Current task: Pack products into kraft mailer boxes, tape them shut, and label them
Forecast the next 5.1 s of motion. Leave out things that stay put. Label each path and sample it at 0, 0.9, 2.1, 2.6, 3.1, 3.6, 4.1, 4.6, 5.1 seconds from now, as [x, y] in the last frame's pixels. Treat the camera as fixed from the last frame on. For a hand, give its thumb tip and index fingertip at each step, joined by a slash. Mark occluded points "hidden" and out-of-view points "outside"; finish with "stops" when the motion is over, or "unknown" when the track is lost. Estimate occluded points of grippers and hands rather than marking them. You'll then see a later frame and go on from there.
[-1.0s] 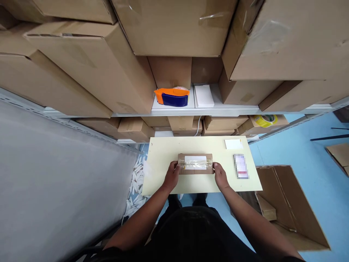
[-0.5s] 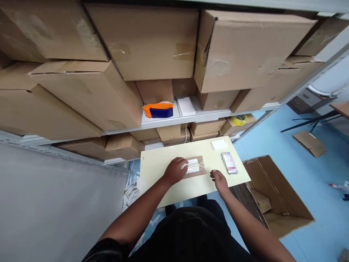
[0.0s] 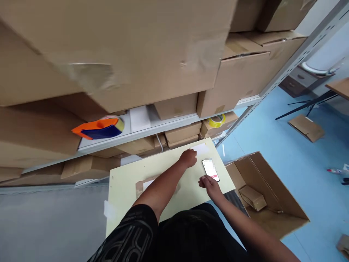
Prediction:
white adhesive label: [200, 149] [202, 147] [190, 150] [187, 154] [177, 154] [154, 171] [135, 200] [148, 190] [151, 190]
left hand: [195, 159]/[196, 159] [197, 153]/[197, 154] [184, 145]/[185, 149] [181, 154]/[182, 157] [171, 157]/[171, 162] [155, 198]/[156, 193] [97, 227]/[110, 220] [123, 229]/[129, 225] [134, 224]/[135, 224]
right hand: [202, 176]/[200, 181] [211, 168]/[209, 173] [197, 153]/[192, 147] [196, 153]/[192, 147] [192, 155]/[190, 152] [153, 178]/[155, 178] [126, 212]/[134, 204] [142, 199]/[146, 195] [149, 195]/[152, 194]

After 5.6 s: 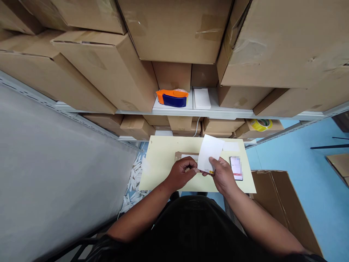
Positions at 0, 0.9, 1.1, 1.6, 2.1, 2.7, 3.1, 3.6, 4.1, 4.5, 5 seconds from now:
white adhesive label: [210, 154] [193, 163] [193, 164] [192, 172] [174, 173] [176, 169] [177, 162] [184, 167] [189, 166] [191, 164] [192, 162]
label backing paper: hidden hidden hidden [187, 170] [154, 178] [105, 191] hidden hidden hidden hidden hidden
left hand: [198, 169]/[196, 172] [194, 170]/[193, 172] [193, 172]/[193, 175] [185, 178]/[187, 179] [138, 185]/[139, 185] [99, 184]/[97, 188] [152, 176]/[153, 172] [180, 169]/[181, 172] [177, 168]/[176, 172] [181, 164]/[180, 168] [182, 163]/[180, 162]
right hand: [210, 157]/[206, 158] [200, 171]/[201, 170] [197, 173]/[197, 175] [197, 170]/[198, 173] [189, 163]/[189, 165] [185, 162]/[185, 164] [186, 160]/[186, 164] [194, 165]/[193, 164] [199, 166]/[198, 169] [203, 166]/[202, 171] [202, 164]/[205, 163]

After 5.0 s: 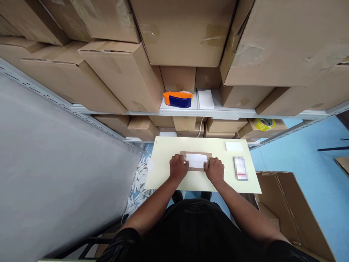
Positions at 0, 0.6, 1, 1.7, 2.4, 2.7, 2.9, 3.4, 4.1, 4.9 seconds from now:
taped kraft mailer box: [196, 161] [196, 160] [213, 147] [301, 168] outside [337, 211] [337, 211] hidden hidden hidden
white adhesive label: [196, 161] [200, 161] [221, 146] [321, 170] outside [337, 211] hidden hidden hidden hidden
left hand: [187, 162]/[184, 160] [187, 162]/[186, 159] [203, 148]/[202, 143] [292, 152]/[287, 149] [348, 188]/[335, 181] [334, 176]/[322, 175] [313, 168]/[302, 169] [250, 167]/[246, 168] [168, 189]/[170, 183] outside
right hand: [206, 162]/[209, 162] [213, 162]/[210, 163] [240, 149]/[232, 148] outside/[319, 186] outside unknown

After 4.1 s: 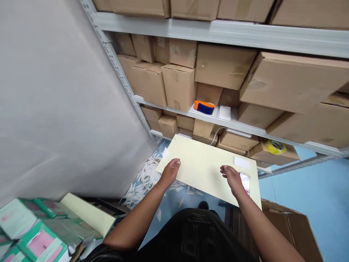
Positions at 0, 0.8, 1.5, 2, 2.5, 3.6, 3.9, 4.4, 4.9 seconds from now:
green and pink product box: [42, 245] [42, 245] outside outside outside [191, 149] [193, 148] [184, 139] [189, 144]
left hand: [180, 162]/[181, 161] [87, 216]/[87, 213] outside outside outside [185, 159]/[183, 155] [185, 154]/[183, 146] [184, 151]/[186, 139] [182, 149]/[189, 141]
right hand: [225, 166]/[221, 168] [138, 164]/[140, 166] outside outside [28, 233]/[44, 221] [189, 155]/[194, 147] [197, 149]/[201, 149] [193, 154]/[193, 157] [190, 157]/[193, 153]

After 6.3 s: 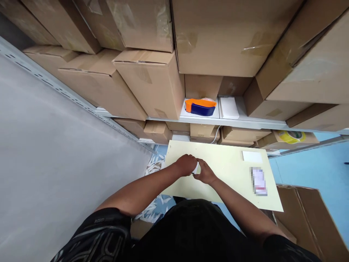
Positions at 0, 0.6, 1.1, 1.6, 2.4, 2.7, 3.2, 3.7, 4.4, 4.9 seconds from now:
pale blue bottle: hidden hidden hidden hidden [198, 177] [200, 174] [202, 173] [196, 162] [208, 164] [213, 163]
left hand: [191, 173]/[197, 164] [197, 166]/[198, 162] [194, 166]/[194, 166] [198, 182]/[195, 165] [193, 181]/[194, 178] [201, 180]/[196, 173] [200, 180]/[197, 171] [191, 162]/[190, 152] [195, 147]/[193, 138] [212, 162]/[208, 153]
right hand: [195, 175]/[195, 158] [200, 180]/[198, 165] [202, 183]/[199, 168] [198, 176]/[199, 174] [206, 178]/[201, 171] [201, 184]/[202, 167] [200, 180]/[201, 170] [198, 180]/[201, 165] [223, 171]/[209, 170] [227, 175]/[213, 171]

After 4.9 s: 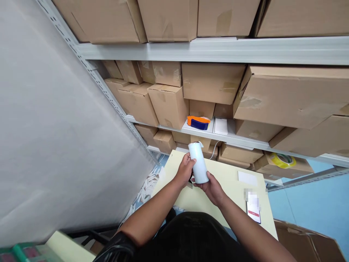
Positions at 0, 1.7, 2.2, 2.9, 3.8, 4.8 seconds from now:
pale blue bottle: [198, 162] [185, 164] [191, 167] [197, 168] [191, 169] [195, 162]
right hand: [206, 172]/[198, 171] [185, 174]/[186, 172] [193, 177]/[195, 172] [194, 179]/[199, 169] [194, 167]/[199, 159] [198, 160]/[205, 154]

